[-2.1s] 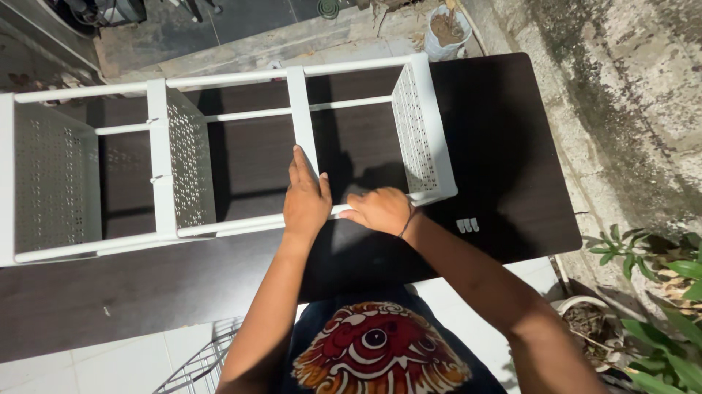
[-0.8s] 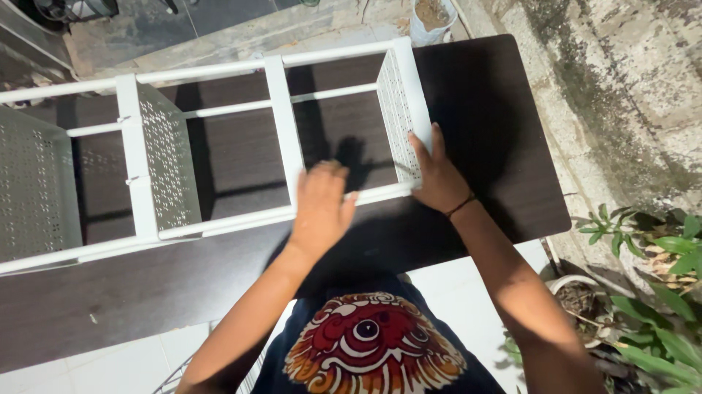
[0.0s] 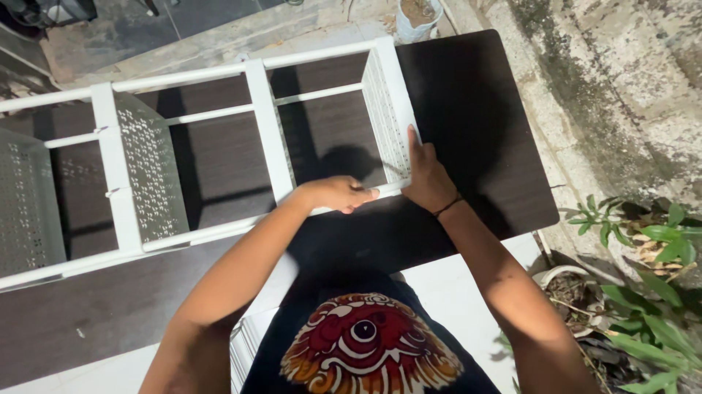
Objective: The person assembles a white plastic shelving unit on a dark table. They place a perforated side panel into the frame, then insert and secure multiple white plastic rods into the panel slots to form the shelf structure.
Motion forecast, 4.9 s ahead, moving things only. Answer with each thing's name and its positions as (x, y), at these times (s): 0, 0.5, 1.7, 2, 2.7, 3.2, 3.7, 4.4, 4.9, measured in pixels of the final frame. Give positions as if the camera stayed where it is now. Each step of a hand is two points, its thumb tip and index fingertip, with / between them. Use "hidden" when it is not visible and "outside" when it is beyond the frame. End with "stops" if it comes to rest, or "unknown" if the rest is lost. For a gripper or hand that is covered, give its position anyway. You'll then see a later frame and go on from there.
small white plastic hook: (112, 192) (112, 192) (112, 192) (112, 192) (112, 192) (112, 192) (112, 192) (128, 205) (139, 203)
left hand: (377, 192)/(363, 202) (374, 189)/(364, 189) (301, 150)/(297, 127) (302, 149)/(297, 125) (289, 160)/(294, 122) (290, 155)/(289, 117) (203, 192)/(188, 174) (106, 217)/(103, 215) (119, 212)/(115, 211)
right hand: (401, 180)/(416, 126) (397, 188)/(413, 125) (326, 208)/(347, 206) (317, 210)/(330, 220) (314, 220)/(329, 209) (313, 213)/(328, 202) (298, 187)/(296, 186) (140, 195)/(159, 202) (152, 194)/(160, 200)

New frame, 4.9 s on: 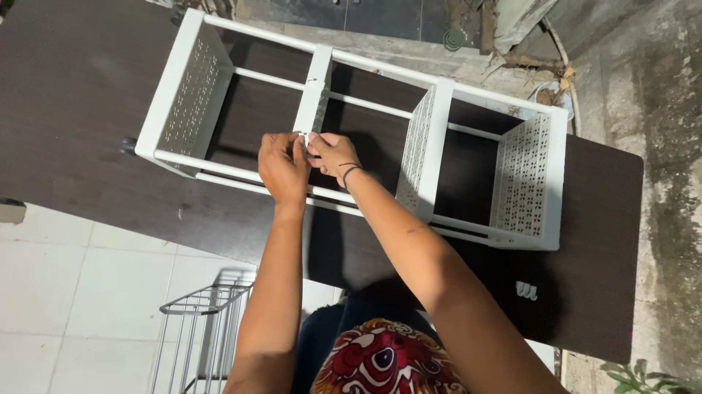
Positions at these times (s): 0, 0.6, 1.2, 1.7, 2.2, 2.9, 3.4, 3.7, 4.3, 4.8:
small white plastic hook: (305, 138) (362, 166) (491, 280) (548, 308) (560, 294) (548, 285) (552, 285) (559, 294) stops
left hand: (300, 138)/(297, 136) (359, 177)/(356, 169) (481, 294)/(485, 276) (542, 319)/(544, 300) (555, 305)/(554, 288) (535, 294)/(536, 275) (535, 296)/(537, 272) (530, 298)/(528, 272) (524, 304)/(520, 277) (425, 247)/(419, 220)
right hand: (311, 135)/(308, 143) (362, 159)/(355, 153) (481, 282)/(476, 271) (535, 313)/(530, 306) (547, 299)/(545, 294) (543, 305)/(542, 281) (545, 306)/(548, 282) (556, 308)/(559, 284) (534, 305)/(528, 286) (435, 238)/(430, 221)

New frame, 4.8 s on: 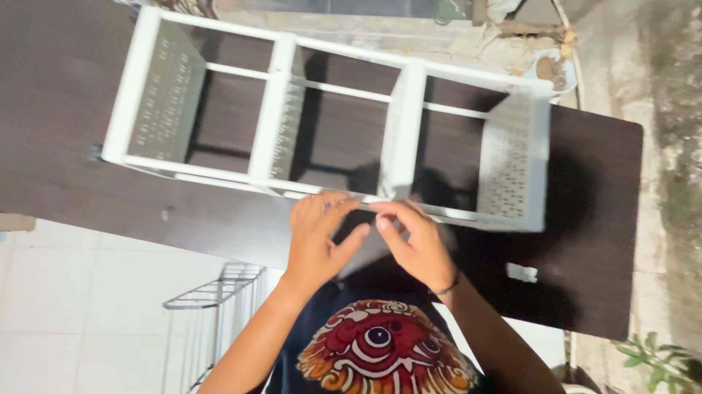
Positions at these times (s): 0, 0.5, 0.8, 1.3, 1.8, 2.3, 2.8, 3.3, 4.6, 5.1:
white plastic shelving unit: (335, 126) (335, 126) (335, 126) (335, 126) (335, 126) (335, 126) (335, 126) (335, 126) (335, 126) (313, 124)
small white plastic hook: (274, 72) (274, 72) (289, 77) (318, 91) (357, 129) (461, 231) (531, 275) (528, 270) hidden hidden
white plastic rod: (465, 217) (465, 217) (465, 217) (465, 217) (465, 217) (465, 217) (465, 217) (465, 217) (465, 217) (419, 214)
left hand: (366, 231)/(356, 204) (285, 95)/(281, 77) (292, 98)/(287, 79) (301, 105)/(308, 92) (348, 143)/(360, 126) (444, 247)/(455, 228) (513, 284)/(519, 273) (511, 278)/(517, 268) (445, 234)/(444, 208) (451, 226)/(430, 217)
right hand: (379, 221)/(373, 204) (315, 105)/(314, 103) (309, 91)/(308, 104) (328, 93)/(323, 95) (363, 133)/(360, 142) (445, 235)/(441, 237) (503, 282)/(510, 273) (510, 271)/(511, 270) (506, 211)/(516, 192) (473, 178)/(487, 183)

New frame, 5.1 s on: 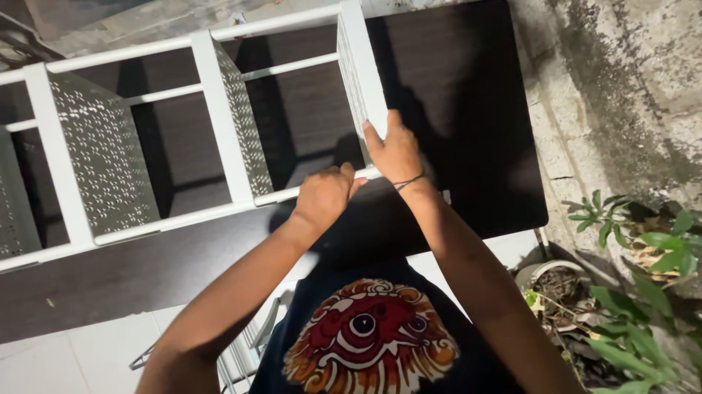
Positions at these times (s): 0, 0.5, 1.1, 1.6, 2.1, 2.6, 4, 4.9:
white plastic shelving unit: (154, 144) (156, 139) (167, 137) (169, 139) (157, 132) (166, 141) (161, 156) (158, 154)
white plastic rod: (316, 187) (314, 187) (331, 178) (334, 179) (324, 173) (329, 184) (325, 202) (322, 206)
left hand: (365, 181)/(343, 180) (362, 177)/(347, 176) (333, 183)/(316, 179) (337, 182)/(329, 183) (339, 175)/(322, 179) (333, 170)/(321, 186) (334, 198)/(319, 214) (335, 213)/(319, 211)
right hand: (366, 124)/(384, 122) (371, 121)/(387, 122) (329, 181)/(343, 175) (331, 166)/(350, 182) (339, 168)/(350, 169) (338, 166)/(353, 178) (338, 187)/(358, 197) (336, 202)/(345, 201)

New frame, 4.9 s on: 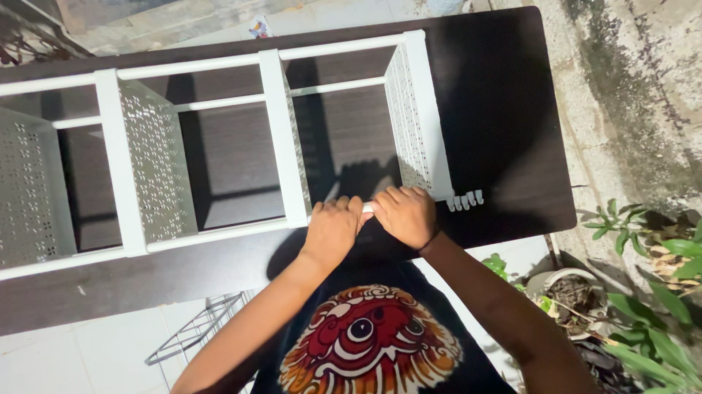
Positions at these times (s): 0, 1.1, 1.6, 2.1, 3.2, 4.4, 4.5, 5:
left hand: (371, 215)/(354, 212) (367, 220)/(357, 211) (370, 214)/(356, 216) (314, 178)/(309, 164) (300, 164)/(274, 133) stops
right hand: (373, 203)/(382, 203) (371, 217)/(377, 207) (372, 198)/(384, 210) (360, 209)/(369, 204) (325, 212)/(352, 225) (309, 212)/(325, 224) (322, 224)/(323, 213) (317, 227)/(332, 234)

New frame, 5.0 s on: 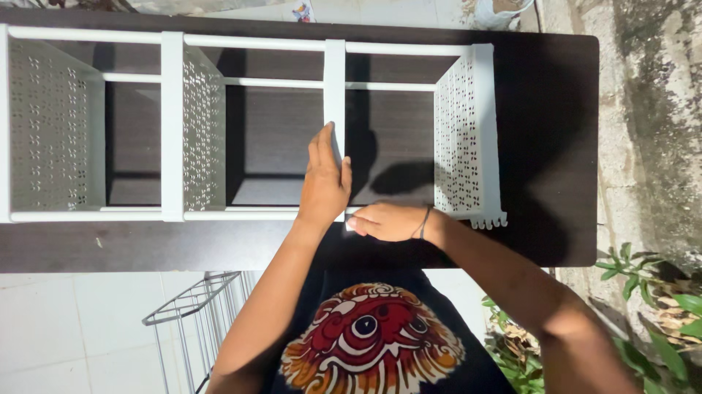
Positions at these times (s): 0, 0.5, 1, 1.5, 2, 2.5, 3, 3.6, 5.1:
white plastic rod: (408, 220) (404, 222) (408, 218) (414, 222) (410, 228) (417, 200) (410, 221) (392, 230) (406, 224)
left hand: (346, 159)/(326, 123) (343, 158)/(324, 121) (347, 162)/(342, 145) (424, 236)/(418, 215) (414, 227)/(394, 237) (399, 220)/(395, 214) (394, 238)/(398, 225) (350, 236)/(357, 225) (391, 174)/(391, 155)
right hand: (348, 224)/(360, 232) (360, 242)/(355, 232) (413, 235)/(410, 209) (461, 209)/(488, 168) (474, 199)/(498, 163) (475, 199)/(502, 162) (423, 227)/(453, 193) (425, 232)/(428, 225) (500, 162)/(542, 136)

